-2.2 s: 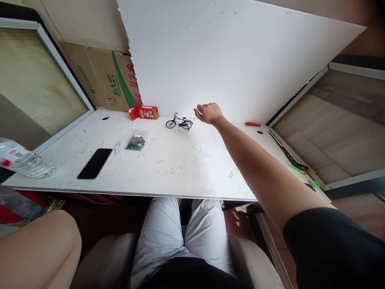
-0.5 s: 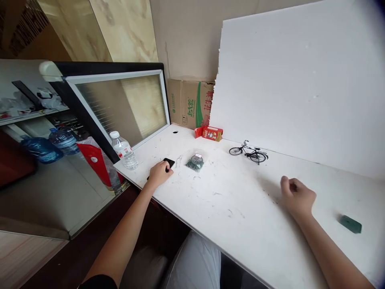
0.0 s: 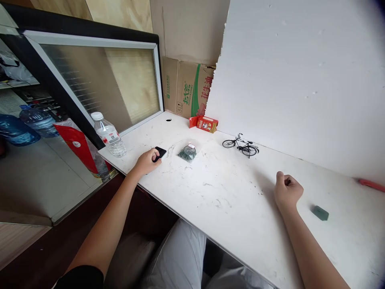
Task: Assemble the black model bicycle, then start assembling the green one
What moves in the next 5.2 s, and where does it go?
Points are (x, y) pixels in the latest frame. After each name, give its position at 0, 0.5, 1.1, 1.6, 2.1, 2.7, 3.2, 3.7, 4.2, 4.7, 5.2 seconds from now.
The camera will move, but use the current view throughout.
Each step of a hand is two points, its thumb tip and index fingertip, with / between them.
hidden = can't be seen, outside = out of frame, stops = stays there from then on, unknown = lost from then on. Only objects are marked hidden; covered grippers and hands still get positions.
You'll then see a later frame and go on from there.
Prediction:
clear plastic parts bag: (188, 152) (188, 152) (188, 152) (188, 152) (188, 152) (188, 152) (188, 152) (188, 152) (188, 152) (199, 150) (238, 167)
bunch of green model bicycle parts: (187, 154) (187, 154) (187, 154) (187, 154) (187, 154) (187, 154) (187, 154) (187, 154) (187, 154) (208, 161) (233, 170)
left hand: (160, 161)/(158, 158) (147, 161)/(148, 151) (142, 152)/(146, 154) (142, 152)/(146, 154) (143, 152)/(147, 154) (145, 153)/(148, 154) unknown
right hand: (279, 172)/(282, 185) (277, 172)/(280, 185) (276, 172)/(279, 185) (275, 172)/(279, 185) (274, 174)/(279, 185) (273, 173)/(278, 185) (273, 173)/(277, 185) (274, 174)/(277, 185) (273, 174)/(277, 184) (270, 173)/(275, 185) (263, 172)/(261, 177)

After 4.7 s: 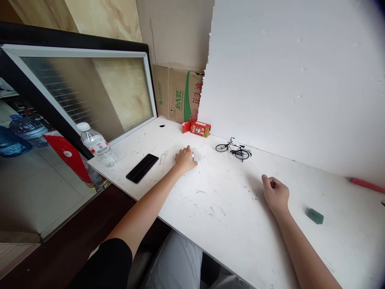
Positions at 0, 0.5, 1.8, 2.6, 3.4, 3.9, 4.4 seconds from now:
clear plastic parts bag: (192, 156) (230, 172) (243, 179) (236, 175) (233, 177) stops
bunch of green model bicycle parts: (202, 167) (226, 174) (240, 180) (232, 173) (230, 175) stops
left hand: (197, 163)/(190, 147) (229, 176)/(234, 158) (232, 181)/(231, 168) (228, 175)/(221, 174) (225, 168)/(221, 159) (225, 164)/(220, 156) (228, 168)/(222, 162)
right hand: (263, 176)/(269, 189) (255, 176)/(254, 181) (259, 183)/(255, 182) (251, 177)/(249, 180) (242, 181)/(243, 189) (243, 181)/(248, 192) (237, 184)/(246, 193)

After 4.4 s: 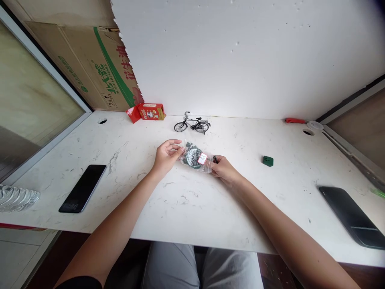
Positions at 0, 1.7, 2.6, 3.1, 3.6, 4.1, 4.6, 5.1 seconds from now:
clear plastic parts bag: (196, 157) (188, 156) (178, 153) (178, 154) (178, 152) (176, 150) (176, 150) (172, 147)
green spoked model wheel: hidden (200, 157) (204, 157) (208, 156) stops
bunch of green model bicycle parts: (193, 157) (201, 159) (205, 159) (210, 160) stops
left hand: (187, 148)/(181, 143) (176, 147)/(174, 148) (174, 141)/(171, 146) (171, 148)/(171, 144) (173, 141)/(173, 142) (172, 139)/(174, 139) (172, 139)/(174, 139) (163, 134)/(166, 134)
right hand: (199, 161)/(211, 165) (205, 160)/(221, 163) (208, 157)/(220, 161) (216, 151)/(219, 151) (218, 151)/(219, 154) (218, 151)/(219, 155) (218, 151)/(219, 155) (221, 148)/(221, 151)

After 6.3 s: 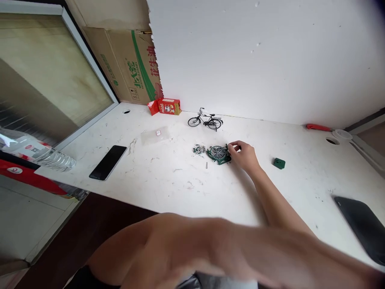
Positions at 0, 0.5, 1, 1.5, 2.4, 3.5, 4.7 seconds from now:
green spoked model wheel: (219, 152) (219, 152) (219, 152) (218, 153) (212, 148) (200, 142) (201, 143)
right hand: (229, 146)/(229, 147) (229, 146)/(229, 145) (233, 139)/(230, 147) (216, 161)/(220, 150) (218, 148)/(220, 154) (226, 149)/(230, 155) (227, 145)/(227, 151)

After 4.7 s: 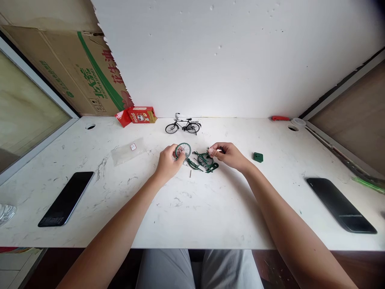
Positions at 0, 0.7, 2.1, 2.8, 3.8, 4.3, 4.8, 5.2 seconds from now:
green spoked model wheel: (183, 151) (182, 149) (182, 147) (183, 150) (193, 157) (181, 147) (167, 156) (161, 157)
green model bicycle frame: (203, 156) (202, 157) (201, 152) (203, 147) (205, 147) (204, 146) (200, 149) (195, 151)
left hand: (183, 152)/(178, 157) (183, 149)/(180, 153) (182, 144)/(180, 147) (184, 144)/(182, 149) (195, 158)/(190, 157) (179, 142)/(179, 144) (166, 148)/(166, 148) (193, 154)/(193, 156)
right hand: (208, 150)/(210, 155) (207, 154)/(212, 151) (205, 151)/(213, 160) (207, 147)/(205, 152) (203, 149)/(204, 153) (205, 145)/(204, 151) (204, 146)/(203, 150) (198, 150)/(199, 154)

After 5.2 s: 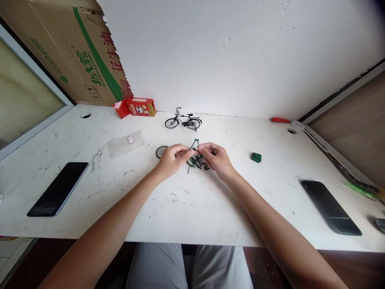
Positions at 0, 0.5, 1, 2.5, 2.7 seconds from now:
green model bicycle frame: (194, 147) (183, 142) (185, 147) (191, 147) (194, 150)
left hand: (192, 150)/(192, 153) (183, 141)/(181, 144) (183, 143)/(181, 147) (188, 145)/(187, 149) (192, 150)/(192, 152)
right hand: (199, 146)/(198, 150) (193, 165)/(194, 159) (205, 150)/(204, 146) (201, 147)/(204, 148) (198, 150)/(201, 151)

